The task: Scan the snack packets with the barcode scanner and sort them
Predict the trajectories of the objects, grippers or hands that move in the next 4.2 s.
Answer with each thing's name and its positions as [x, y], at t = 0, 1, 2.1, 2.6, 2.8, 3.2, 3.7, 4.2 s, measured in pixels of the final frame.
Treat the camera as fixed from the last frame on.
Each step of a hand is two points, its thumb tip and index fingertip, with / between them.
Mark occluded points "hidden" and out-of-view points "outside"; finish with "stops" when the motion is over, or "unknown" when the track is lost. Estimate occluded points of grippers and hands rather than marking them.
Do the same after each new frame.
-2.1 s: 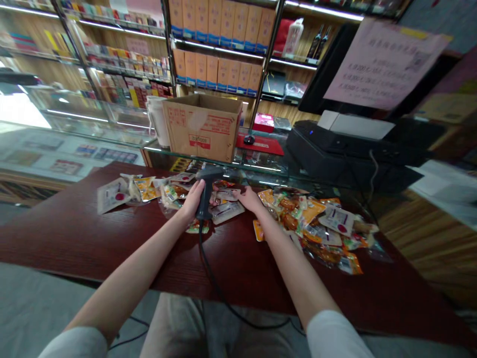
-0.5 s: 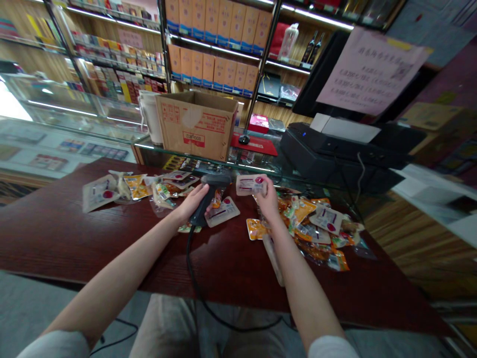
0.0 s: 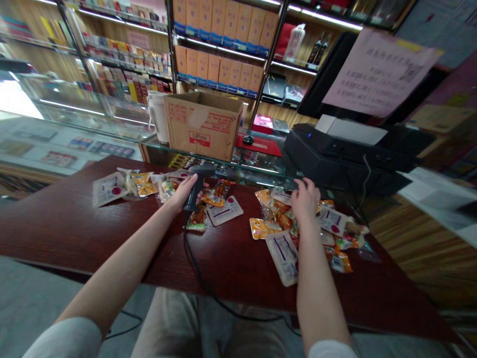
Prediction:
black barcode scanner: [205, 187] [190, 179] [216, 198] [196, 183] [194, 183] [194, 182] [197, 182] [211, 192]
white packet with purple dot: [271, 197] [304, 223] stops
long orange snack packet: [218, 193] [211, 190] [262, 185] [297, 202] [313, 209] stops
white packet with purple dot: [225, 210] [225, 210] [225, 210] [225, 210] [225, 210] [225, 210] [245, 192] [243, 190]
right hand: [293, 193]/[293, 184] [225, 175]/[226, 178] [266, 181]/[276, 182] [291, 187]/[312, 173] [274, 194]/[276, 196] [231, 211]/[241, 203] [248, 194]/[257, 181] [246, 192]/[247, 186]

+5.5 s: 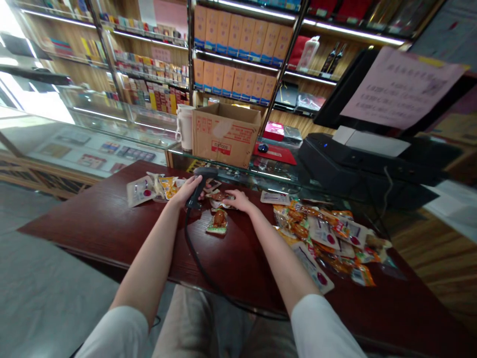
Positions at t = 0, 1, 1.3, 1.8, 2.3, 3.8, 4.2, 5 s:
black barcode scanner: [200, 185] [223, 195] [224, 198] [234, 205] [224, 197] [226, 198] [235, 205] [196, 188]
clear packet of brown meat: [218, 197] [263, 194] [260, 196] [259, 194] [273, 195] hidden hidden hidden
small orange snack packet: [221, 205] [221, 205] [221, 205] [221, 205] [221, 205] [259, 197] [261, 195] [287, 206]
left hand: [205, 175]/[205, 179] [229, 188]/[231, 190] [232, 190]/[232, 192] [242, 199]/[240, 204] [231, 189]/[230, 195] [234, 190]/[234, 194] [243, 198]/[240, 207] [204, 177]/[203, 181]
right hand: [223, 202]/[224, 192] [267, 194]/[267, 189] [265, 195]/[264, 192] [262, 195]/[263, 191] [275, 195]/[276, 186] [260, 201]/[259, 200] [264, 200]/[263, 199] [298, 202]/[298, 194]

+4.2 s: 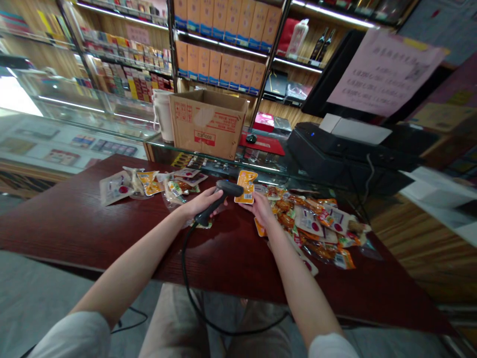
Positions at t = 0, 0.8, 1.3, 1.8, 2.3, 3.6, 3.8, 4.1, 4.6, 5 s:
black barcode scanner: [218, 198] [178, 182] [183, 181] [204, 190] [215, 196] [179, 176] [181, 177] [180, 177] [175, 176] [186, 194]
small orange snack packet: [246, 187] [273, 197] [276, 193] stops
green-edged packet of brown meat: [203, 222] [203, 222] [205, 210] [241, 193] [254, 194] hidden hidden [271, 206] stops
white packet with purple dot: hidden hidden hidden [194, 176] [194, 176] [194, 176] [194, 176] [194, 176] [203, 173] [214, 171]
left hand: [226, 190]/[225, 200] [186, 170]/[186, 175] [185, 171]/[192, 176] [209, 180]/[212, 185] [220, 188]/[222, 193] [184, 168]/[183, 172] [186, 169]/[186, 174] [184, 170]/[185, 175] [178, 168]/[179, 174] [190, 184]/[192, 192]
right hand: [250, 191]/[249, 191] [284, 192]/[285, 184] [204, 211]/[207, 199] [239, 193]/[246, 182] [255, 188]/[258, 187] [264, 198]/[267, 190] [254, 203]/[263, 192] [219, 179]/[220, 177] [209, 178]/[214, 179] [217, 179]/[222, 180]

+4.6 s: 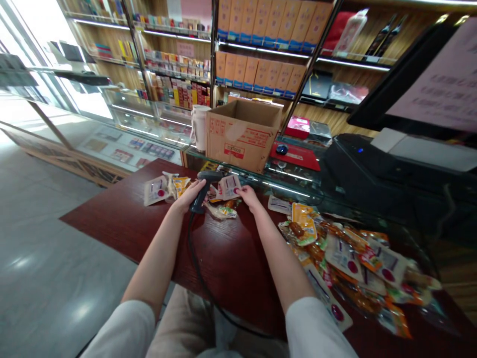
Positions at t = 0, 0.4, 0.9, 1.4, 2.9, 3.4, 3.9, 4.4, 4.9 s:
black barcode scanner: [204, 187] [212, 206] [212, 205] [210, 201] hidden [209, 198] [217, 206] [221, 208] [205, 196]
white packet with purple dot: [230, 187] [240, 188] [239, 196] [289, 213] [284, 211] [284, 211] [284, 211] [284, 211] hidden
white packet with purple dot: [230, 193] [230, 193] [230, 193] [230, 193] [241, 204] [243, 206] [253, 199] [255, 199] [280, 209]
left hand: [208, 180]/[208, 185] [217, 198]/[217, 204] [216, 197]/[220, 204] [213, 192]/[215, 195] unknown
right hand: [234, 190]/[239, 191] [242, 192]/[248, 194] [242, 195]/[248, 195] [284, 208]/[285, 203] [253, 207]/[253, 212] [245, 213]/[248, 205] [253, 206]/[261, 198] [254, 206]/[261, 191] [279, 209]/[284, 200]

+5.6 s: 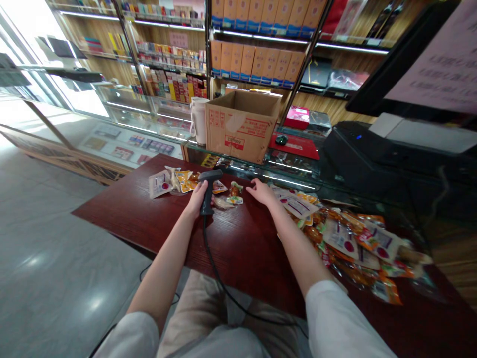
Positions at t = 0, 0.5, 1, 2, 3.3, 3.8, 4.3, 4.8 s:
black barcode scanner: [208, 187] [209, 188] [211, 191] [223, 196] [209, 189] [199, 185] [212, 189] [225, 199]
small green and brown snack packet: [236, 193] [245, 197] [255, 190] [252, 193] [281, 203] hidden hidden hidden
small orange snack packet: [219, 187] [219, 187] [219, 187] [219, 187] [219, 187] [224, 182] [265, 186] [267, 184]
left hand: [209, 179]/[211, 184] [209, 179]/[212, 183] [213, 182]/[219, 189] [226, 191]/[229, 198] [209, 179]/[211, 184] [196, 177]/[199, 180] [214, 183]/[215, 185] [225, 192]/[233, 194]
right hand: [247, 189]/[250, 184] [239, 188]/[246, 185] [256, 188]/[249, 184] [250, 190]/[248, 187] [234, 191]/[237, 183] [238, 185]/[237, 187] [272, 186]/[267, 190] [265, 191]/[261, 189]

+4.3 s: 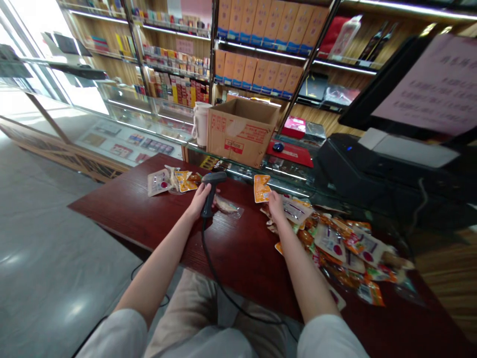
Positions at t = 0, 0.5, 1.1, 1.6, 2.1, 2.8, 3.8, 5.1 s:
black barcode scanner: [211, 189] [222, 199] [214, 192] [200, 185] [202, 185] [206, 187] [210, 189] [177, 174]
long clear packet with pale snack: [227, 207] [227, 207] [227, 207] [227, 207] [244, 194] [245, 189] [246, 198] [259, 207]
left hand: [213, 183]/[213, 185] [223, 192]/[230, 195] [214, 183]/[217, 188] [197, 177]/[200, 181] [202, 178]/[205, 182] [205, 179]/[217, 186] [211, 182]/[219, 186] [186, 174]/[180, 170]
right hand: [268, 189]/[263, 193] [261, 194]/[258, 192] [266, 199]/[264, 189] [238, 204]/[240, 191] [249, 192]/[243, 193] [254, 196]/[249, 192] [241, 201]/[247, 192] [258, 199]/[258, 192]

